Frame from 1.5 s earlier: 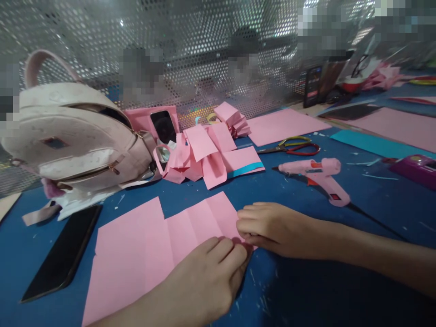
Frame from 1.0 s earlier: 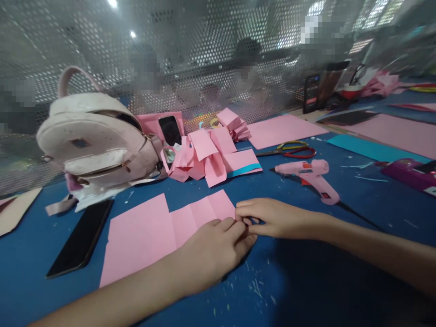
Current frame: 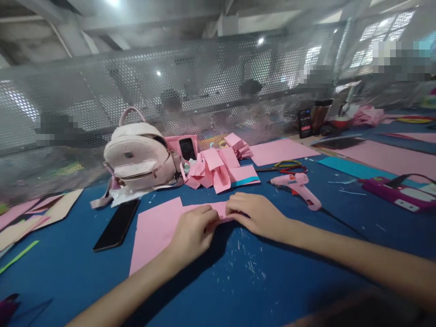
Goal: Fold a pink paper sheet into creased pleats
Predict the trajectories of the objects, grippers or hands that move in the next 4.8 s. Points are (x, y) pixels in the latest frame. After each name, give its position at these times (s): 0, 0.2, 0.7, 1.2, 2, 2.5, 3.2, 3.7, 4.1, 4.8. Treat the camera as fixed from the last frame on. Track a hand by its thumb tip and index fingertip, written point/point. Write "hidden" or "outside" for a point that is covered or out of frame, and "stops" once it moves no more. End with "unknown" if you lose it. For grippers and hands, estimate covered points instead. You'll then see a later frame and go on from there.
creased pink paper sheet: (203, 213) (210, 215) (202, 216) (203, 214) (211, 213) (217, 215) (208, 212) (225, 262) (213, 270) (218, 236)
left hand: (213, 220)/(215, 230) (206, 217)/(211, 222) (200, 215)/(203, 222) (195, 211)/(200, 218) (204, 204)/(206, 213) (189, 193)/(191, 201) (175, 188)/(155, 212) (222, 268)/(230, 239) (210, 209)/(202, 209) (180, 219)/(180, 209)
right hand: (229, 214)/(229, 220) (223, 210)/(223, 216) (212, 205)/(219, 210) (218, 197)/(217, 197) (219, 195)/(225, 200) (240, 168)/(245, 173) (236, 170)/(237, 173) (223, 194)/(220, 194) (212, 206)/(208, 202) (241, 205)/(244, 205)

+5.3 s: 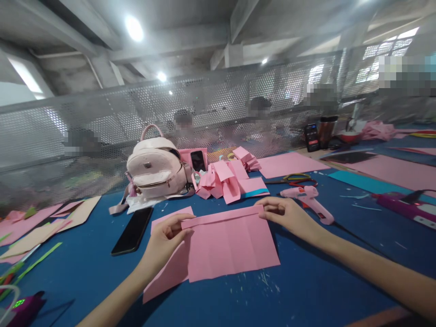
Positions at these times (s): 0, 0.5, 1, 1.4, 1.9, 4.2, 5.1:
creased pink paper sheet: (230, 243) (233, 249) (240, 259) (249, 268) (248, 263) (246, 236) (245, 233)
left hand: (195, 228)/(195, 219) (192, 228)/(193, 219) (196, 231)/(197, 229) (207, 238)/(207, 243) (213, 234)/(213, 242) (214, 238)/(220, 237) (218, 238)/(223, 235)
right hand: (256, 215)/(256, 209) (262, 213)/(260, 207) (261, 216)/(255, 211) (246, 226)/(244, 227) (224, 232)/(230, 240) (237, 235)/(224, 235) (237, 232)/(224, 229)

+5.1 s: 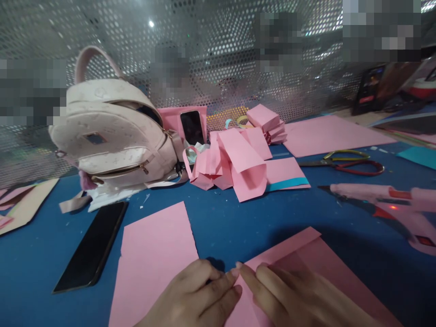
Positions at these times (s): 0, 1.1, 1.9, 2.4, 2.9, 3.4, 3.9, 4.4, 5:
creased pink paper sheet: (293, 295) (293, 305) (295, 307) (289, 307) (286, 308) (296, 323) outside outside outside
left hand: (235, 297)/(244, 284) (233, 300)/(246, 280) (234, 305)/(245, 283) (234, 309)/(246, 284) (234, 313)/(247, 285) (239, 324)/(247, 290) outside/(249, 296) unknown
right hand: (274, 286)/(244, 267) (261, 276)/(261, 294) (276, 285)/(247, 269) (286, 287)/(257, 263) (299, 272)/(274, 251) unknown

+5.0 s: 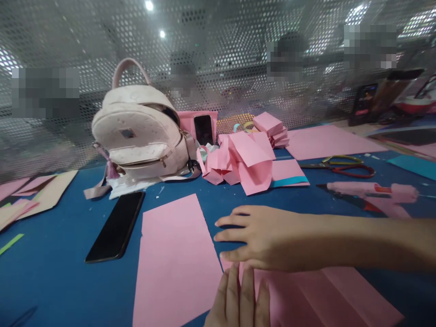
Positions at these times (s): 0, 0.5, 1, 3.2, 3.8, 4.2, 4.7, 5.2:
creased pink paper sheet: (300, 295) (302, 307) (308, 306) (255, 278) (310, 317) (274, 313) (269, 280) (271, 272)
left hand: (255, 296)/(260, 280) (252, 309)/(264, 281) (244, 267)/(250, 263) unknown
right hand: (241, 263)/(227, 260) (240, 247)/(225, 245) (263, 249)/(266, 254) (291, 273)/(255, 234) (288, 266)/(289, 263) (303, 249)/(304, 253) (304, 212)/(295, 206) (307, 207)/(295, 200)

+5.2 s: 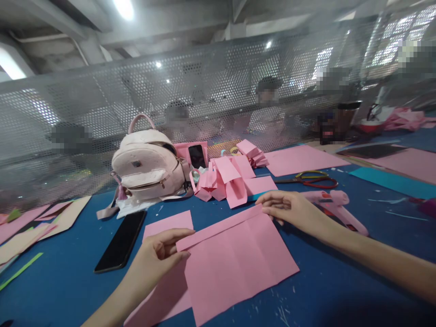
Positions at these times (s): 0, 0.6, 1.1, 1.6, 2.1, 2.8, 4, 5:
creased pink paper sheet: (235, 261) (185, 249) (203, 287) (206, 282) (205, 269) (207, 263) stops
left hand: (190, 250)/(193, 234) (213, 199)/(231, 174) (219, 243)/(227, 251) (217, 274)/(224, 283) (231, 292)/(230, 290) (230, 268)/(234, 275) (236, 276)/(248, 273) (238, 271)/(243, 276)
right hand: (259, 210)/(257, 206) (253, 241)/(245, 240) (256, 262)/(253, 263) (254, 261)/(263, 264) (248, 265)/(255, 271) (251, 268)/(260, 274) (250, 266)/(257, 274) (254, 262)/(257, 273)

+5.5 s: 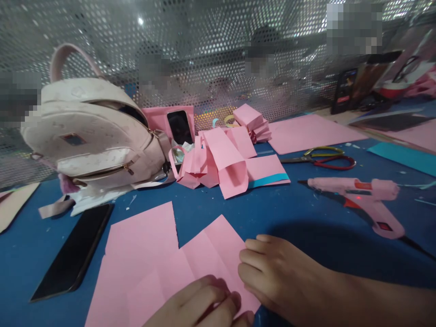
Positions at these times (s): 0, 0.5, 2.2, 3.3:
creased pink paper sheet: (191, 277) (191, 282) (194, 286) (188, 298)
left hand: (244, 308)/(247, 304) (238, 316)/(254, 310) outside/(250, 316) outside
right hand: (257, 277)/(260, 294) (253, 277)/(260, 293) outside/(255, 316) (264, 312)/(268, 318)

